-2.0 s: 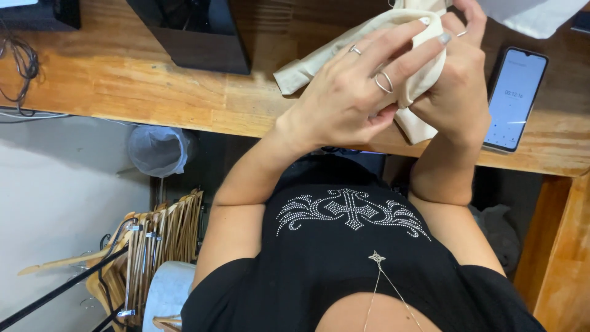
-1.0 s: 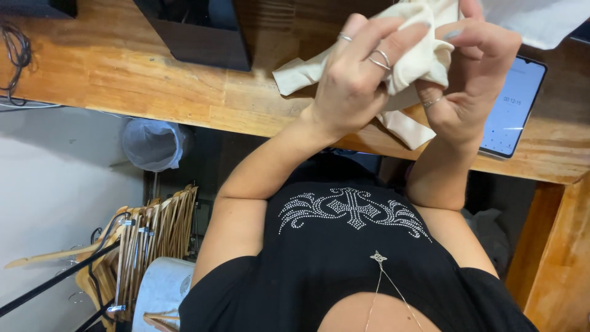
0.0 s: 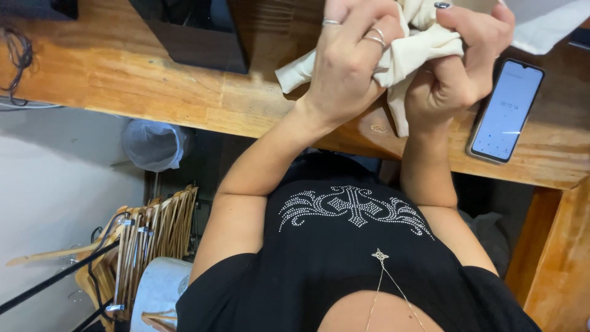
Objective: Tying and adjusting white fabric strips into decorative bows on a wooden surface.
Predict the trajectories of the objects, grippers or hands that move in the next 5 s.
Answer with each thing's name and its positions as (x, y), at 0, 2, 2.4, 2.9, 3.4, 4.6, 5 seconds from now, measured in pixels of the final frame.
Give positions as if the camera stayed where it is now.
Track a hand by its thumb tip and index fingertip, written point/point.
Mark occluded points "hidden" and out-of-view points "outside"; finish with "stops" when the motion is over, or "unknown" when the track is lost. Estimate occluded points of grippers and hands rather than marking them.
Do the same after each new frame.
cream-white fabric tie strips: (410, 48) (401, 35) (393, 39) (389, 57) (428, 46) (393, 47) (392, 53)
left hand: (406, 38)/(395, 39) (341, 22)/(320, 21) (342, 99)/(338, 17) (359, 64)/(339, 78) (284, 55)/(272, 93) (350, 91)/(326, 56) (325, 90)/(319, 90)
right hand: (446, 37)/(431, 46) (446, 73)/(458, 49) (443, 53)/(453, 29) (417, 56)/(420, 68) (502, 45)/(494, 72) (423, 52)/(443, 39) (390, 84)/(386, 93)

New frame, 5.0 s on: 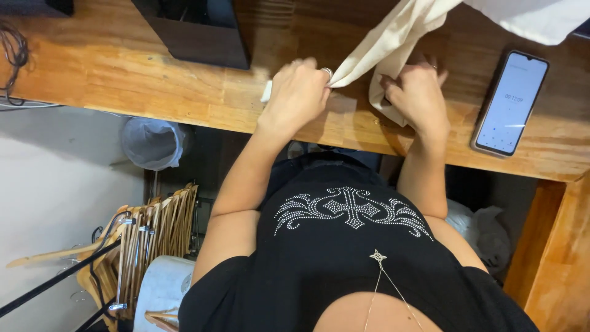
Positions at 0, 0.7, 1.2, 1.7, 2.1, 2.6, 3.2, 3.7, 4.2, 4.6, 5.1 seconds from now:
cream-white fabric tie strips: (392, 46) (415, 66) (389, 62) (388, 85) (370, 76) (367, 82) (428, 52) (402, 15) (411, 44) (405, 36) (407, 28)
left hand: (324, 85)/(318, 86) (343, 108)/(374, 82) (344, 68)/(359, 56) (391, 109)/(383, 88) (344, 87)/(371, 57) (344, 147)/(350, 153) (420, 19)/outside (414, 70)/(413, 27) (403, 39)/(411, 19) (373, 35)/(392, 25) (398, 44)/(410, 1)
right hand: (390, 78)/(387, 87) (437, 116)/(441, 91) (443, 120)/(440, 97) (402, 76)/(415, 53) (391, 73)/(393, 58) (378, 80)/(365, 66) (411, 64)/(408, 77) (392, 70)/(408, 64) (405, 64)/(436, 31) (426, 32)/(407, 50) (411, 40)/(409, 35)

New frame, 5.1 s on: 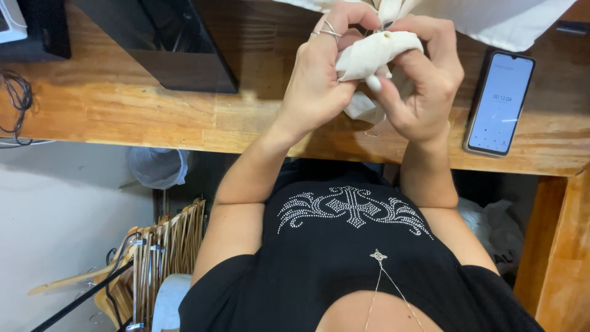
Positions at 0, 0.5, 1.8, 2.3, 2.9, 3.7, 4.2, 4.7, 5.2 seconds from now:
cream-white fabric tie strips: (376, 53) (385, 53) (381, 49) (366, 50) (368, 64) (374, 67) (394, 81) (373, 83) (366, 66)
left hand: (371, 68)/(375, 30) (357, 61)/(374, 30) (326, 42)/(327, 26) (335, 85)/(314, 80) (329, 114)/(354, 77) (289, 56)/(283, 37) (160, 88)/(152, 76) (166, 92)/(155, 82) (331, 110)/(317, 84)
right hand: (380, 67)/(381, 58) (404, 59)/(424, 84) (438, 49)/(437, 45) (401, 64)/(367, 93) (419, 75)/(399, 51) (461, 89)/(452, 88) (517, 83)/(508, 72) (554, 99)/(537, 73) (390, 70)/(410, 75)

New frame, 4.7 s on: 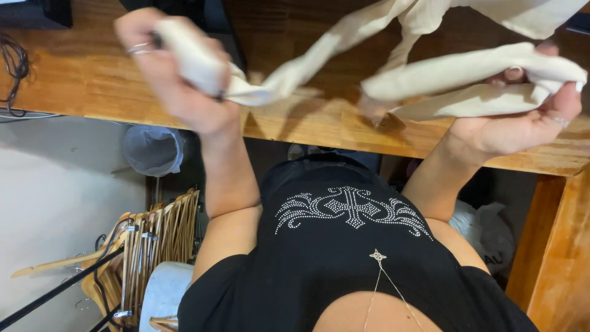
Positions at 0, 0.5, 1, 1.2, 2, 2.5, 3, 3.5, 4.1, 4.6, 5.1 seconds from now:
cream-white fabric tie strips: (396, 55) (381, 49) (380, 44) (384, 52) (402, 72) (404, 75) (392, 89) (385, 70) (387, 55) (409, 56) (386, 56)
left hand: (185, 47)/(173, 35) (342, 93)/(330, 66) (345, 79)/(339, 75) (334, 61)/(337, 58) (381, 112)/(410, 63) (361, 46)/(370, 19) (376, 98)/(390, 87) (372, 79)/(386, 29) (374, 88)/(391, 101) (360, 39)/(356, 37) (367, 56)/(344, 47)
right hand: (572, 87)/(556, 60) (406, 53)/(426, 59) (365, 66)/(371, 74) (388, 68)/(386, 69) (406, 95)/(408, 86) (435, 103)/(444, 95) (409, 103)/(415, 87) (409, 70)/(396, 55) (399, 70)/(407, 86) (412, 84)/(413, 79) (417, 83)/(415, 48)

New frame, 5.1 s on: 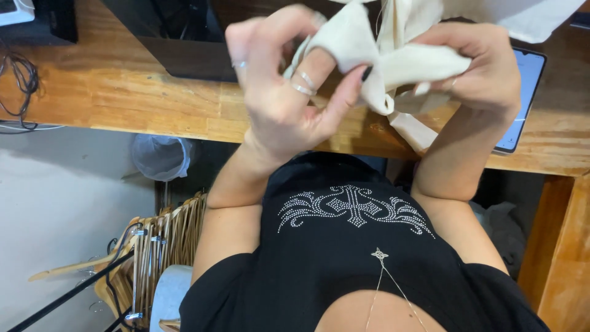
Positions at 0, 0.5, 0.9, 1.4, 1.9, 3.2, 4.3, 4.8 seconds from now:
cream-white fabric tie strips: (383, 60) (386, 51) (378, 75) (385, 62) (396, 62) (381, 66) (391, 63) (409, 41)
left hand: (360, 64)/(337, 54) (386, 95)/(393, 87) (404, 115)/(395, 60) (384, 43)/(380, 34) (398, 101)/(393, 42) (375, 75)/(379, 14) (350, 56)/(360, 43) outside/(269, 22)
right hand: (417, 85)/(414, 49) (397, 55)/(395, 34) (412, 29)/(415, 24) (390, 89)/(373, 95) (393, 84)/(392, 77) (378, 79)/(383, 64) (408, 74)/(413, 76) (439, 73)/(440, 71)

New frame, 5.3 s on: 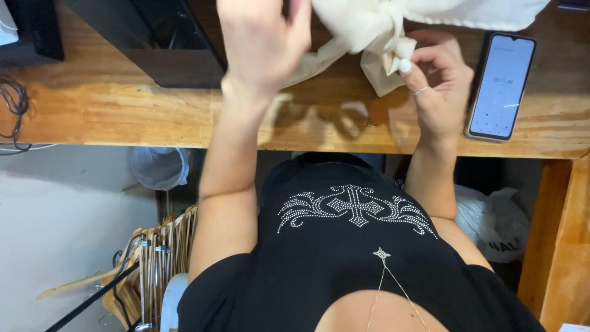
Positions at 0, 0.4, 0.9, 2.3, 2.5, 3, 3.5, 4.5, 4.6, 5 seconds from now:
cream-white fabric tie strips: (371, 32) (352, 35) (355, 42) (351, 72) (350, 70) (355, 53) (347, 74) (356, 77) stops
right hand: (402, 64)/(405, 60) (368, 71)/(393, 34) (381, 82)/(393, 61) (366, 130)/(364, 124) (376, 110)/(368, 110) (367, 80)/(371, 74) (395, 121)/(397, 97) (382, 123)/(385, 118) (379, 128)/(384, 117) (371, 127)/(377, 125)

